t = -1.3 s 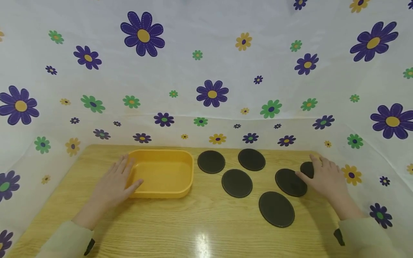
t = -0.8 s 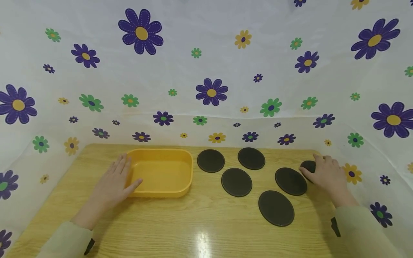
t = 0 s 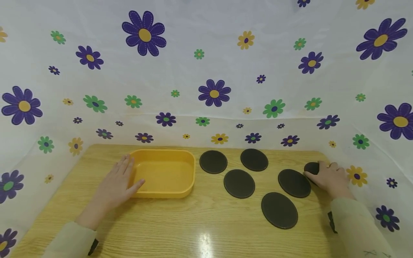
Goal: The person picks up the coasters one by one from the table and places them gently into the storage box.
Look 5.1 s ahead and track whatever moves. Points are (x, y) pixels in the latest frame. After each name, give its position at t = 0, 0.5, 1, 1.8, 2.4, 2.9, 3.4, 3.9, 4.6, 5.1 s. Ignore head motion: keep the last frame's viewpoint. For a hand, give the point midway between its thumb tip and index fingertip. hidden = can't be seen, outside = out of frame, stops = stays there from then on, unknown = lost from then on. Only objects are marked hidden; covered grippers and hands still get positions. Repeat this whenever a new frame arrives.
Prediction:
round black coaster: (317, 172) (316, 171) (312, 166) (280, 155) (249, 152) (221, 153) (198, 156) (179, 163) (172, 172) (174, 176)
right hand: (312, 166) (311, 167) (306, 161) (274, 150) (244, 148) (217, 151) (194, 155) (175, 162) (167, 171) (168, 172)

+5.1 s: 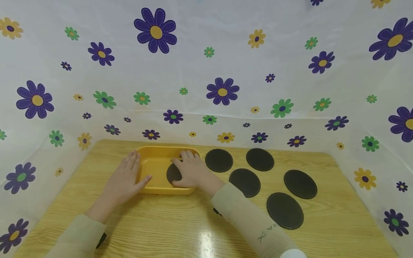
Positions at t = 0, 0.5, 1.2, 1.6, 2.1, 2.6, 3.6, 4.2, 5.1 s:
round black coaster: (219, 160) (219, 160) (219, 160) (219, 160) (219, 160) (218, 159) (218, 159) (218, 156) (197, 151)
right hand: (174, 170) (176, 166) (194, 156) (205, 152) (211, 155) (212, 158) (211, 158) (212, 155) (192, 151)

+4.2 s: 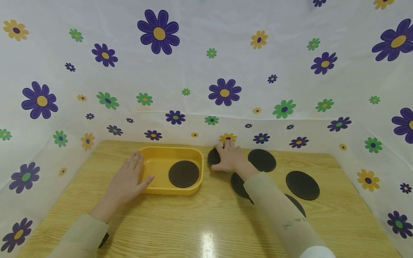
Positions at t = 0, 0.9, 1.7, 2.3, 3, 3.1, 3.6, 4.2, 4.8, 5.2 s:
round black coaster: (219, 157) (199, 152) (179, 167) (182, 172) stops
right hand: (213, 155) (194, 152) (174, 167) (176, 171) (178, 168) (179, 166) (191, 163) (215, 166) (232, 175) (237, 180)

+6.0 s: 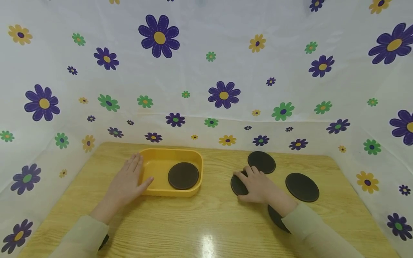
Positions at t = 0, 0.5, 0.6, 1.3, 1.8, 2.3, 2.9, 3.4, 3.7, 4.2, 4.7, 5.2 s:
round black coaster: (246, 185) (245, 180) (243, 178) (223, 161) (203, 157) (187, 159) (180, 169) (181, 175) stops
right hand: (237, 183) (236, 178) (235, 175) (216, 161) (197, 158) (182, 160) (175, 169) (175, 171) (175, 170) (185, 162) (205, 155) (223, 153)

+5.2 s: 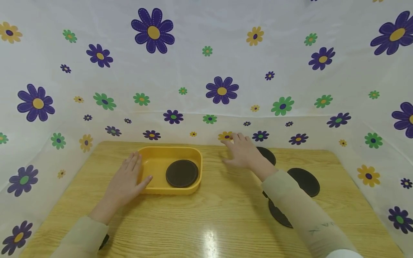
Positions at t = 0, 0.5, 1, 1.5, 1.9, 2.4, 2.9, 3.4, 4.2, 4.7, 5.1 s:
round black coaster: (262, 158) (262, 158) (262, 158) (261, 157) (260, 157) (259, 157) (253, 157) (233, 152) (200, 156) (185, 162) (178, 168)
right hand: (223, 149) (238, 151) (248, 154) (250, 155) (251, 156) (251, 156) (245, 156) (226, 152) (194, 157) (179, 163) (172, 168)

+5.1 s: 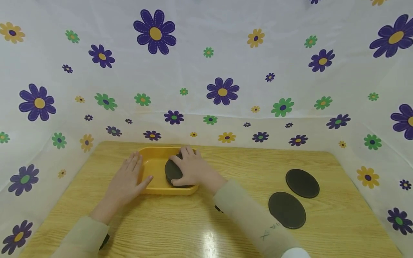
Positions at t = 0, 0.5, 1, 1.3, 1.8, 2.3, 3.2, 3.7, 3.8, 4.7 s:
right hand: (173, 168) (173, 171) (175, 170) (180, 170) (203, 173) (228, 182) (265, 198) (271, 202) (271, 202) (267, 202)

